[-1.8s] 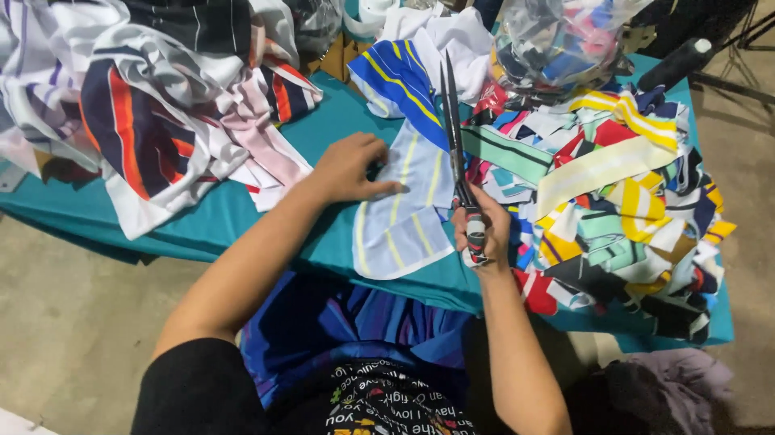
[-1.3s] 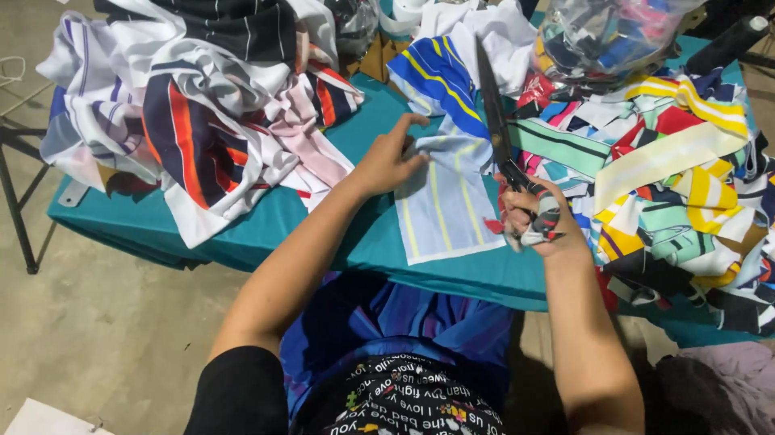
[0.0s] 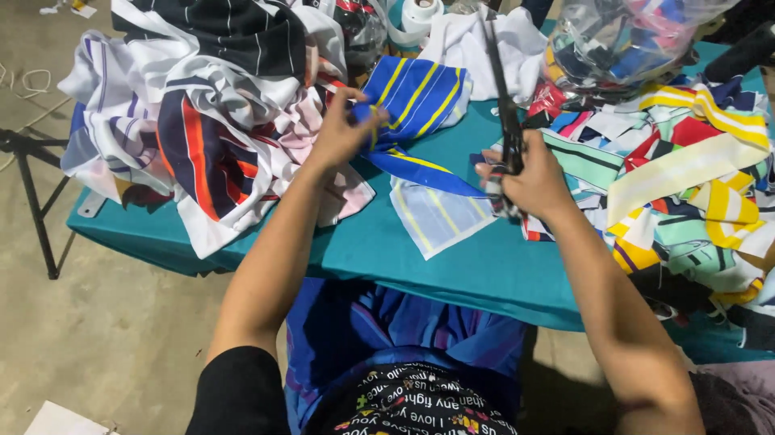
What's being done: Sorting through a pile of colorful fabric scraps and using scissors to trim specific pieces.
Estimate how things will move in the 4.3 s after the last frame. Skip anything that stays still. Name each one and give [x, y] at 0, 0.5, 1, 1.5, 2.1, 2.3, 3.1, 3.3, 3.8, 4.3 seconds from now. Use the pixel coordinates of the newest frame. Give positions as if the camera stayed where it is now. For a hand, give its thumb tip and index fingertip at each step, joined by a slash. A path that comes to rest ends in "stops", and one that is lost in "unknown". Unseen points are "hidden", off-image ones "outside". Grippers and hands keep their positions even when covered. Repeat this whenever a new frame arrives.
large black tailor scissors: [509, 118] [437, 71] [511, 22] [501, 118] [478, 104] [534, 91] [485, 107] [467, 115] [535, 95] [489, 107]
blue fabric with yellow stripes: [418, 139] [407, 137] [405, 137] [399, 133] [414, 182] [420, 181] [429, 174] [423, 172] [423, 169] [432, 146]
left hand: [377, 111]/[369, 101] [393, 130]/[399, 122] [377, 135]/[386, 114] [450, 216]/[448, 212] [446, 168]/[433, 167] [458, 163]/[450, 157] [443, 161]/[439, 128] [445, 150]/[437, 119] [453, 159]/[442, 134] [452, 131]/[462, 144]
right hand: [474, 168]/[504, 149] [441, 121]/[453, 98] [489, 69]/[523, 40] [488, 182]/[511, 152] [461, 154]/[491, 134] [496, 139]/[533, 124] [467, 161]/[495, 142] [454, 171]/[483, 146] [498, 141]/[529, 129] [463, 159]/[485, 144]

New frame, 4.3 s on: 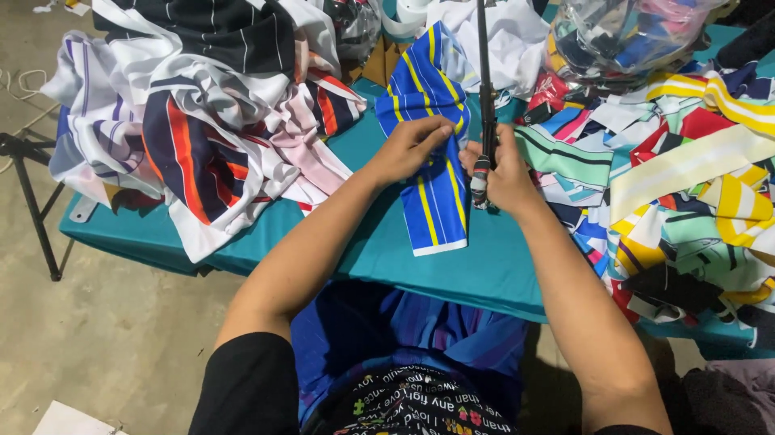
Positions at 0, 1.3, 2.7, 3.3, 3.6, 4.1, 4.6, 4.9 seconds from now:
large black tailor scissors: [487, 97] [537, 78] [496, 88] [512, 87] [541, 88] [542, 85] [503, 89] [535, 83]
blue fabric with yellow stripes: [426, 139] [430, 119] [431, 110] [437, 104] [443, 109] [440, 100] stops
left hand: [447, 123]/[458, 136] [418, 148]/[447, 122] [452, 150]/[428, 148] [440, 119]/[434, 123] [458, 152]/[453, 96] [437, 119]/[460, 106] [435, 138]/[459, 129] [440, 136]/[465, 132]
right hand: [459, 152]/[483, 135] [492, 128]/[511, 120] [478, 142]/[502, 128] [479, 140]/[506, 127] [494, 137]/[525, 122] [498, 128]/[536, 108] [475, 142]/[508, 115] [490, 131]/[526, 108]

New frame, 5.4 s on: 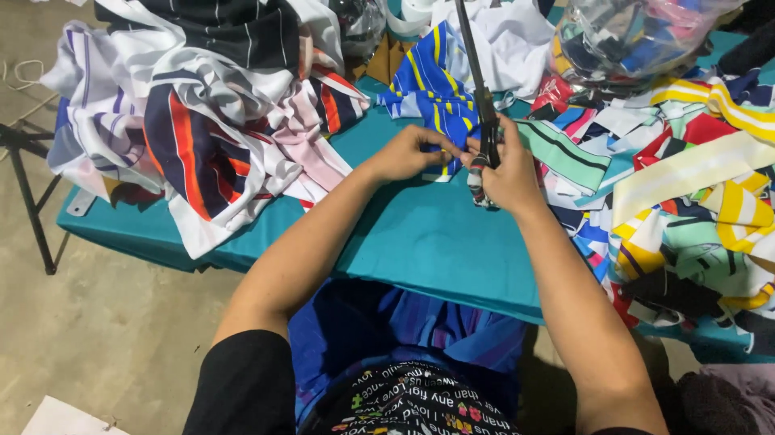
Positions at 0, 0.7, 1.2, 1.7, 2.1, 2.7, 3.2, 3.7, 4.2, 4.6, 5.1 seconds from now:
large black tailor scissors: [483, 99] [536, 96] [500, 214] [476, 215] [466, 197] stops
blue fabric with yellow stripes: [432, 103] [442, 98] [446, 93] [446, 89] [446, 92] [445, 91] [445, 92] [445, 94] [443, 97] stops
left hand: [449, 155]/[462, 145] [441, 131]/[462, 120] [448, 133]/[454, 101] [449, 131]/[450, 92] [449, 141]/[446, 88] [451, 147]/[445, 87] [451, 150]/[447, 86] [447, 134]/[449, 89] [451, 152]/[453, 86] [448, 153]/[450, 84] [450, 145]/[452, 87]
right hand: [462, 155]/[492, 116] [535, 114]/[496, 120] [545, 230]/[493, 258] [502, 244]/[465, 244] [473, 238]/[455, 222] [464, 235]/[452, 222] [453, 239]/[450, 222] [458, 243]/[452, 226] [459, 237]/[450, 221] [453, 238]/[450, 222] [453, 245]/[451, 227]

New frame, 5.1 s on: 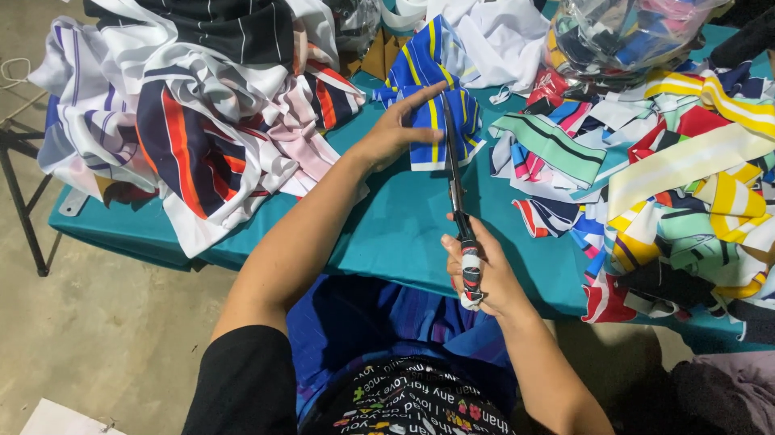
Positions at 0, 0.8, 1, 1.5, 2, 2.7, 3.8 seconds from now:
large black tailor scissors: [457, 192] [452, 194] [454, 194] [453, 193] [454, 193] [455, 196] [475, 78]
left hand: [442, 140]/[444, 82] [443, 145]/[444, 77] [443, 147]/[444, 77] [440, 127]/[445, 82] [440, 136]/[445, 82] [438, 116]/[444, 82] [425, 117]/[437, 75]
right hand: [446, 239]/[444, 222] [446, 240]/[441, 221] [449, 237]/[442, 220] [443, 243]/[440, 219] [448, 240]/[442, 219] [449, 243]/[445, 225] [458, 141]/[490, 96]

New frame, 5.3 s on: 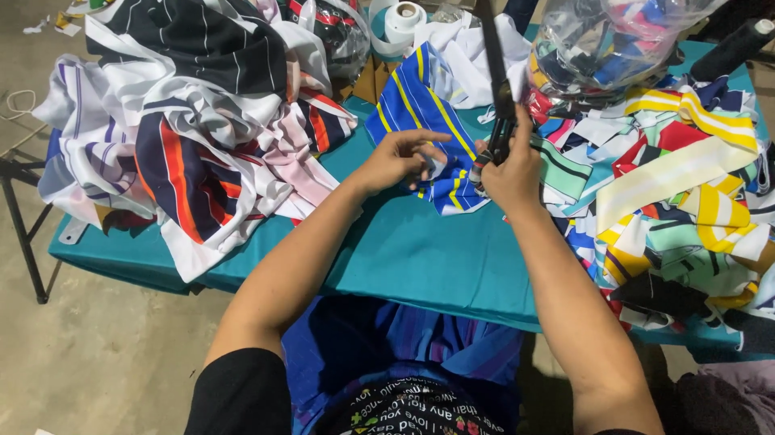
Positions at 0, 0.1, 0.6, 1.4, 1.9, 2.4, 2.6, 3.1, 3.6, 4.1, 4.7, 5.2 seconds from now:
large black tailor scissors: [503, 97] [511, 96] [466, 110] [512, 96] [485, 104] [477, 107] [486, 102] [490, 102] [467, 112] [477, 104] [480, 107] [455, 117]
blue fabric with yellow stripes: [426, 130] [431, 135] [422, 142] [431, 153] [439, 150] [434, 159] [435, 160] [431, 162] [434, 155] [432, 155] [430, 144] [423, 144]
left hand: [421, 165]/[450, 135] [429, 165]/[449, 143] [432, 176]/[439, 172] [450, 148]/[441, 134] [435, 158]/[431, 142] [424, 169]/[408, 169] [430, 142]/[418, 121] [421, 128]/[406, 121] [419, 138]/[413, 131] [411, 134]/[414, 106] [420, 150]/[431, 121] [414, 144]/[422, 132]
right hand: [479, 143]/[512, 107] [481, 142]/[520, 106] [458, 167]/[479, 125] [475, 143]/[519, 107] [461, 153]/[495, 113] [459, 160]/[487, 120] [461, 155]/[490, 116] [465, 153]/[498, 116] [466, 172]/[482, 125] [455, 159]/[487, 119] [467, 161]/[494, 118] [453, 173]/[472, 127]

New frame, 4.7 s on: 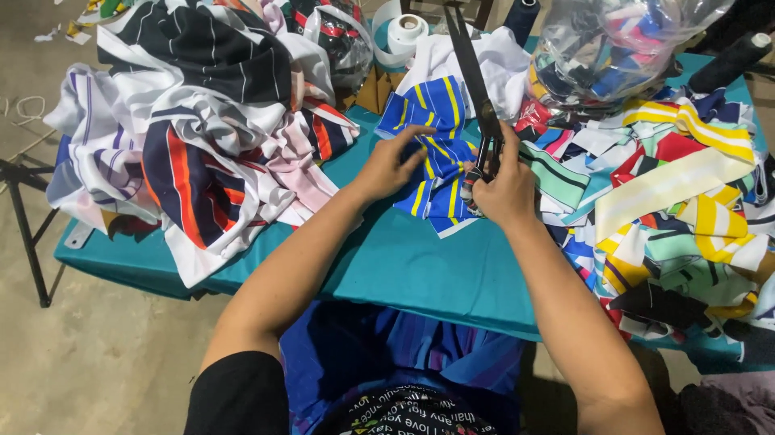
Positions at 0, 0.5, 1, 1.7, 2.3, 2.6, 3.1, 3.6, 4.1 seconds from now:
large black tailor scissors: [486, 115] [461, 124] [469, 117] [466, 127] [473, 119] [463, 126] [469, 123] [488, 113] [450, 133]
blue fabric with yellow stripes: [436, 151] [429, 150] [433, 152] [431, 148] [428, 148] [431, 142] [424, 140] stops
left hand: [426, 156]/[437, 127] [419, 151]/[428, 138] [418, 161]/[436, 144] [418, 143]/[426, 116] [428, 165]/[434, 130] [414, 142]/[426, 129] [420, 170]/[440, 158] [420, 162]/[442, 154] [418, 154]/[436, 147]
right hand: [472, 168]/[499, 126] [458, 180]/[478, 135] [465, 174]/[488, 131] [484, 186]/[484, 132] [455, 173]/[483, 129] [462, 178]/[480, 134] [481, 183]/[489, 131] [464, 165]/[504, 120] [439, 186]/[466, 138]

